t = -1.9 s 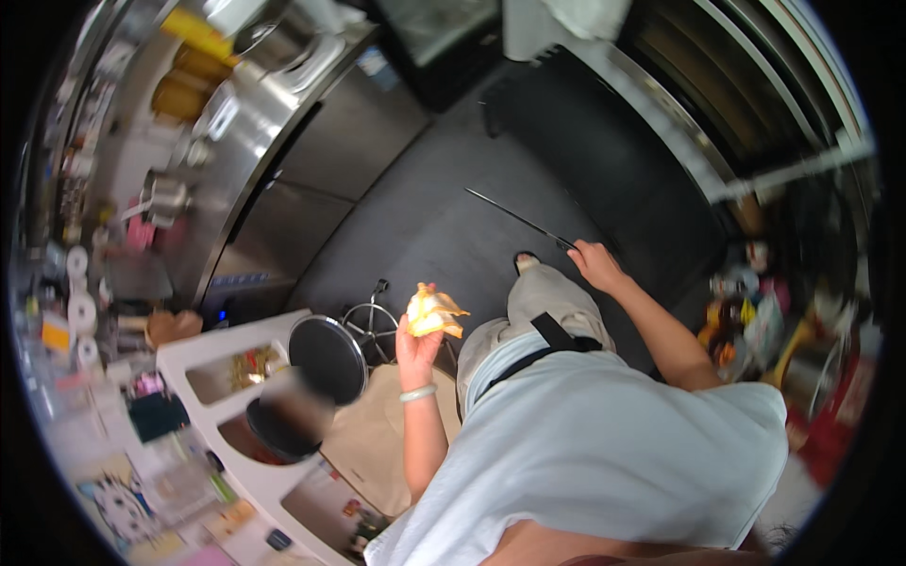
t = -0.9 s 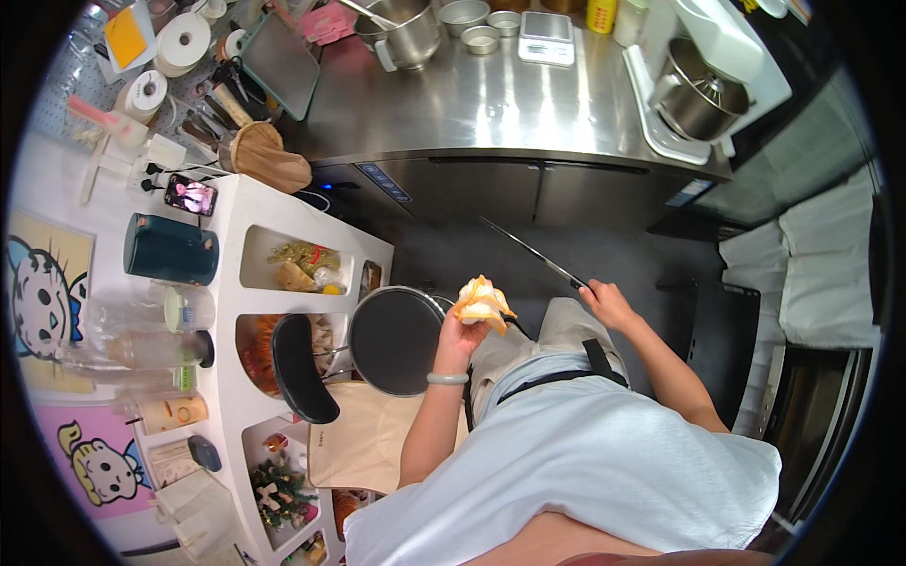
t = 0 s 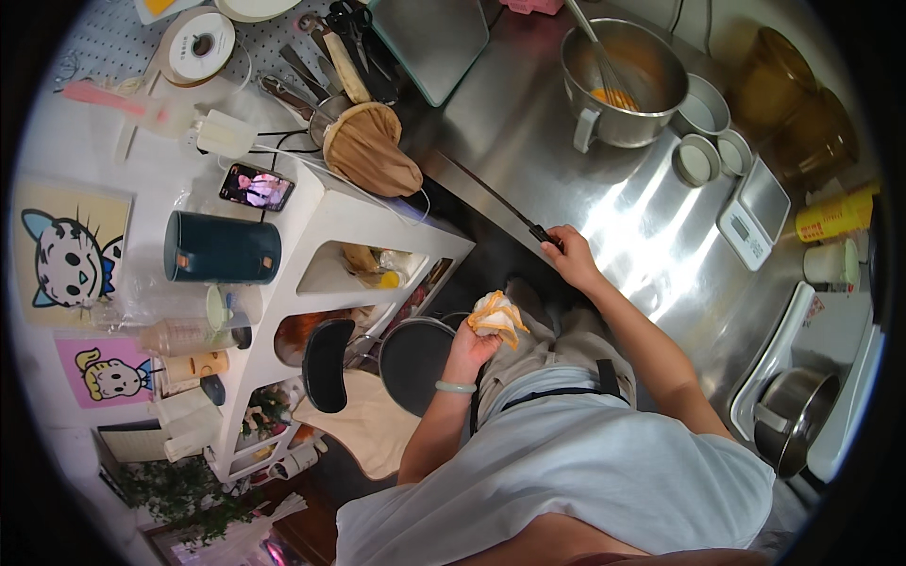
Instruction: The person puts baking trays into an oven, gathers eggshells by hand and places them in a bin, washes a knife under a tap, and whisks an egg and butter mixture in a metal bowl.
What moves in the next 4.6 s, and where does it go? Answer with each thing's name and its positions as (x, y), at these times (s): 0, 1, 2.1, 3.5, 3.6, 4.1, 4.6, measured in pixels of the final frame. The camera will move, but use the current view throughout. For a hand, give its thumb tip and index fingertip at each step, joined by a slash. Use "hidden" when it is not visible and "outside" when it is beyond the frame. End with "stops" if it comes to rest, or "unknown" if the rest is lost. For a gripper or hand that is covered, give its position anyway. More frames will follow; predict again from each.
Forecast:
long black-handled knife: (500, 200) (464, 147) hidden hidden hidden hidden hidden
white and orange cloth: (495, 318) (413, 106) (432, 121) (392, 141) (402, 148) (551, 247) (682, 336)
left hand: (479, 304)/(494, 295) (375, 81)/(339, 84) (399, 80)/(369, 73) (375, 105)/(354, 95) (385, 114)/(371, 103) (555, 224)/(555, 198) (639, 296)/(642, 265)
right hand: (544, 245)/(548, 237) (456, 151)/(455, 141) (391, 99)/(394, 86) (412, 137)/(414, 117) (424, 163)/(422, 147) (565, 258)/(574, 234) (708, 341)/(714, 331)

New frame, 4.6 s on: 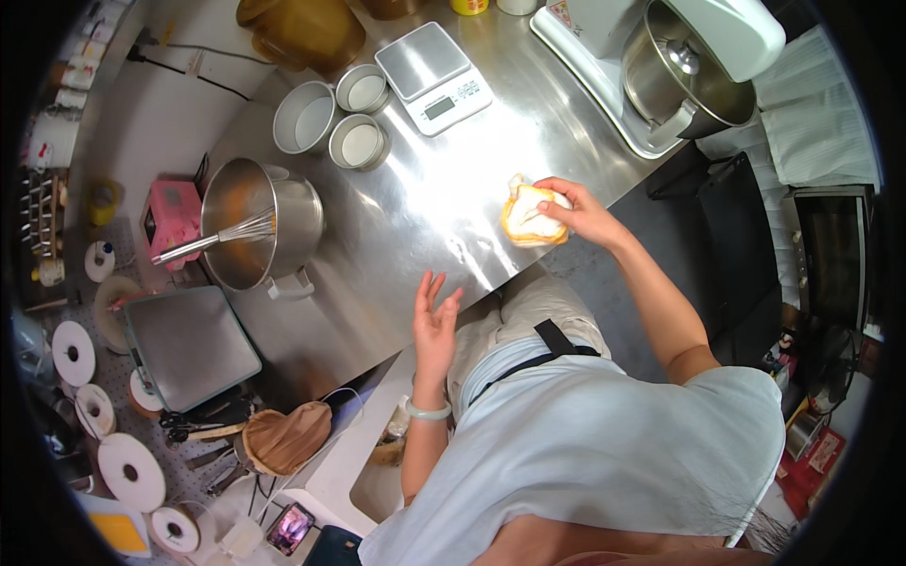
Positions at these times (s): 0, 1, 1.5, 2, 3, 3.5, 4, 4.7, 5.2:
white and orange cloth: (534, 214) (537, 69) stops
white digital kitchen scale: (433, 78) (433, 78) (438, 76) (474, 91) (412, 291) (303, 346) (279, 315) (265, 322) (265, 322)
steel mixing bowl with egg mixture: (260, 224) (260, 224) (260, 224) (260, 224) (260, 224) (260, 224) (274, 222) (316, 267) (370, 288)
steel balloon whisk: (217, 239) (217, 239) (217, 239) (217, 239) (217, 239) (217, 239) (217, 239) (217, 239) (315, 288)
left hand: (450, 298)/(427, 273) (415, 331)/(397, 317) (412, 354)/(391, 344) (412, 327)/(393, 315) (424, 347)/(416, 329) (322, 383)/(314, 373) (295, 350)/(290, 347) (371, 331)/(329, 332) (395, 364)/(371, 354)
right hand: (537, 208)/(530, 192) (507, 120)/(500, 85) (461, 88)/(477, 66) (490, 105)/(489, 94) (456, 286)/(450, 268) (302, 275)/(311, 252) (326, 306)/(341, 298) (265, 289)/(253, 270) (266, 322)/(242, 307)

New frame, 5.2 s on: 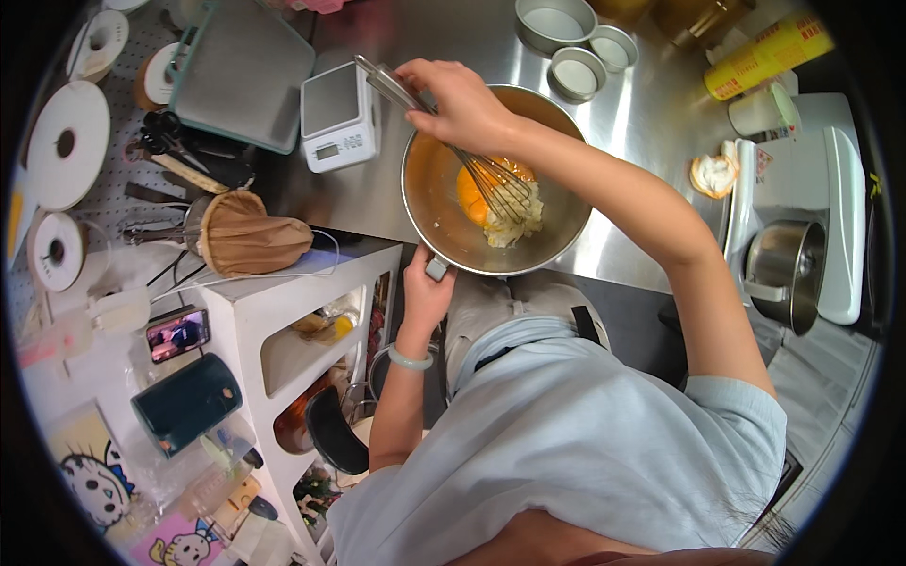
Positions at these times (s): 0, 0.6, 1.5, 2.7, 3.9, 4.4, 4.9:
steel mixing bowl with egg mixture: (497, 181) (523, 201) (524, 199) (532, 196) (539, 200) (531, 202) (538, 198)
steel balloon whisk: (449, 134) (587, 200) (566, 163) (566, 170) (557, 188) (575, 187) (542, 167)
left hand: (456, 262)/(441, 234) (454, 264)/(436, 212) (461, 257)/(445, 211) (460, 251)/(441, 203) (458, 247)/(441, 198) (454, 249)/(444, 202) (450, 247)/(439, 196)
right hand: (412, 114)/(404, 79) (524, 171)/(572, 212) (524, 139)/(539, 163) (548, 130)/(567, 151) (515, 177)/(543, 195) (499, 186)/(530, 202) (498, 168)/(521, 177)

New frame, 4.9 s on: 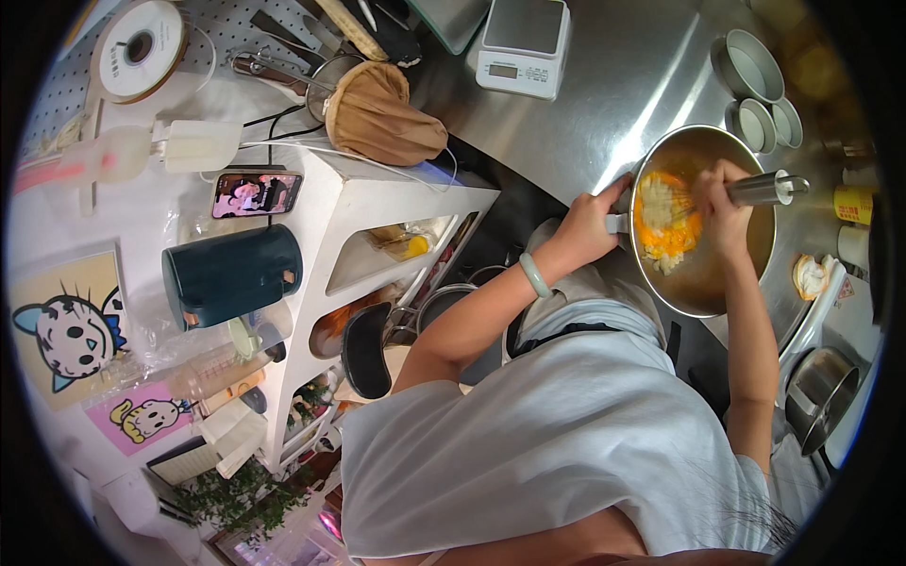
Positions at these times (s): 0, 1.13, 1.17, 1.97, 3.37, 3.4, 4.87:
steel balloon whisk: (719, 197) (733, 206) (738, 204) (748, 200) (759, 228) (754, 226) (713, 231)
left hand: (616, 224)/(629, 171) (618, 228)/(626, 183) (618, 228)/(627, 183) (622, 223)/(627, 200) (632, 219)/(638, 183) stops
right hand: (708, 182)/(723, 201) (713, 190)/(729, 211) (721, 184)/(736, 206) (729, 173)/(739, 196) (748, 205)/(761, 226) (746, 206)/(759, 226) (698, 206)/(710, 224)

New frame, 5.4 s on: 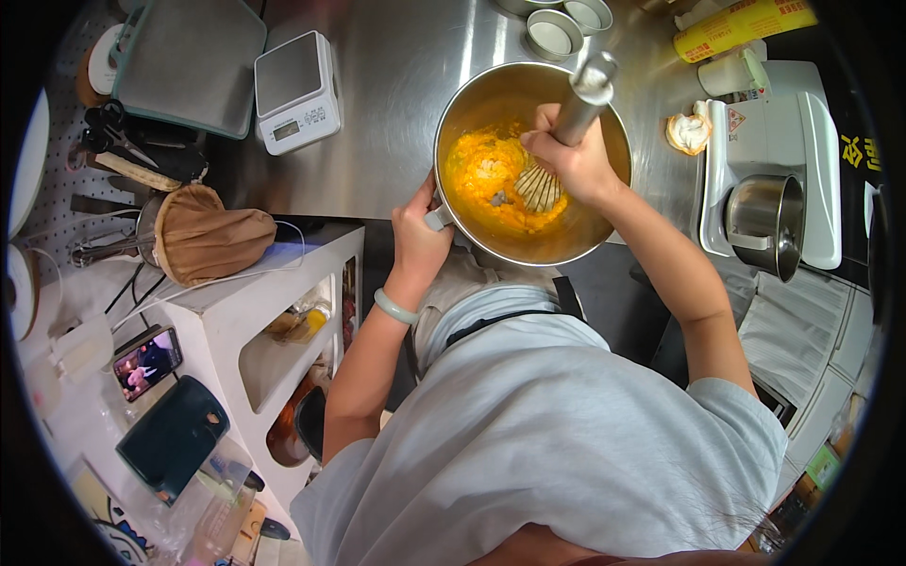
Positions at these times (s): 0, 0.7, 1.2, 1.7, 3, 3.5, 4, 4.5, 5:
steel balloon whisk: (563, 139) (551, 89) (553, 114) (568, 136) (538, 140) (609, 138) (560, 105) (565, 121) (580, 141)
left hand: (450, 206)/(441, 164) (455, 205)/(444, 165) (461, 209)/(446, 165) (462, 212)/(449, 167) (464, 211)/(448, 166) (453, 216)/(445, 168) (455, 212)/(451, 181) (451, 211)/(446, 174) (447, 218)/(441, 180)
right hand: (529, 126)/(560, 141) (522, 74)/(546, 92) (545, 81)/(569, 100) (561, 105)/(583, 117) (531, 91)/(548, 110) (583, 100)/(609, 135) (533, 87)/(563, 110) (549, 88)/(568, 116) (556, 116)/(573, 141)

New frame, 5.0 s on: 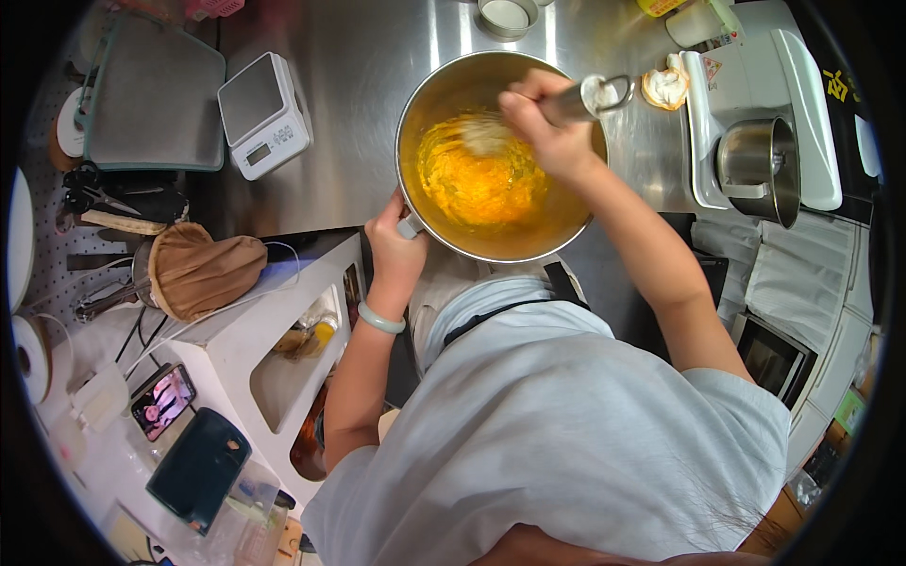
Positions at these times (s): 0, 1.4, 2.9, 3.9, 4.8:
steel balloon whisk: (538, 115) (489, 78) (489, 111) (507, 80) (503, 85)
left hand: (424, 215)/(411, 177) (410, 207)/(406, 181) (410, 205)/(405, 176) stops
right hand: (507, 93)/(531, 115) (458, 54)/(480, 75) (457, 72)/(486, 91) (471, 31)/(501, 49) (453, 73)/(493, 84)

